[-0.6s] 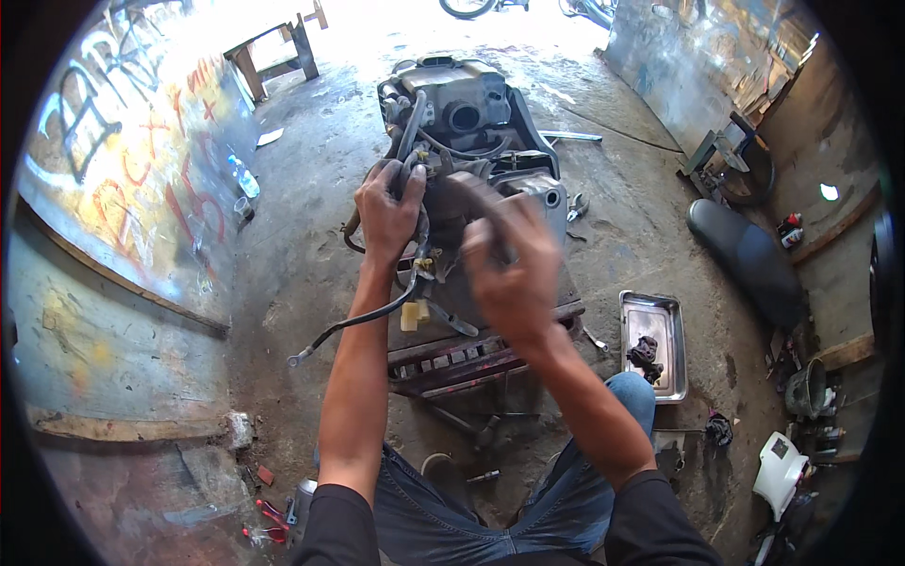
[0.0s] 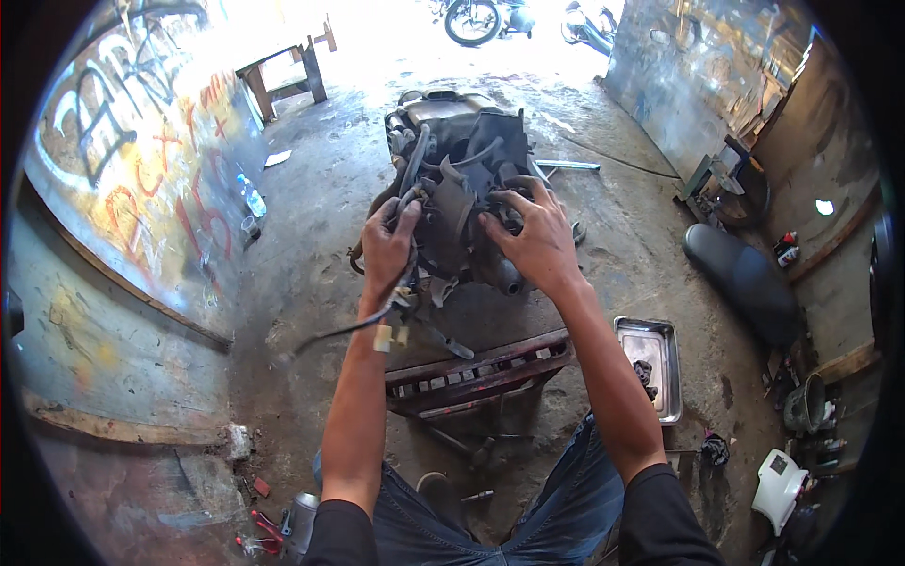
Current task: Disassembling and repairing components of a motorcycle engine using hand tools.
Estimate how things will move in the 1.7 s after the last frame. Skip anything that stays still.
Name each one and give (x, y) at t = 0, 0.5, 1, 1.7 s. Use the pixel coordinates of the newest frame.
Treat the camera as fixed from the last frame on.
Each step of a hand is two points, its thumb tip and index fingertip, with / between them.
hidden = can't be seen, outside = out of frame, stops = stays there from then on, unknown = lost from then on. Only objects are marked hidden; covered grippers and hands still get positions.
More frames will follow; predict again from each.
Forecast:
wiring harness with yellow connectors: (400, 290) (372, 243) (356, 261) (368, 264)
black rubber engine cover flap: (464, 191) (472, 146) (460, 160) (450, 153)
left hand: (413, 204)/(411, 206) (384, 187)/(401, 179) (378, 207)/(395, 200) (391, 213)/(398, 196)
right hand: (490, 219)/(499, 183) (499, 212)/(503, 198) (504, 197)/(506, 188) (534, 203)/(531, 191)

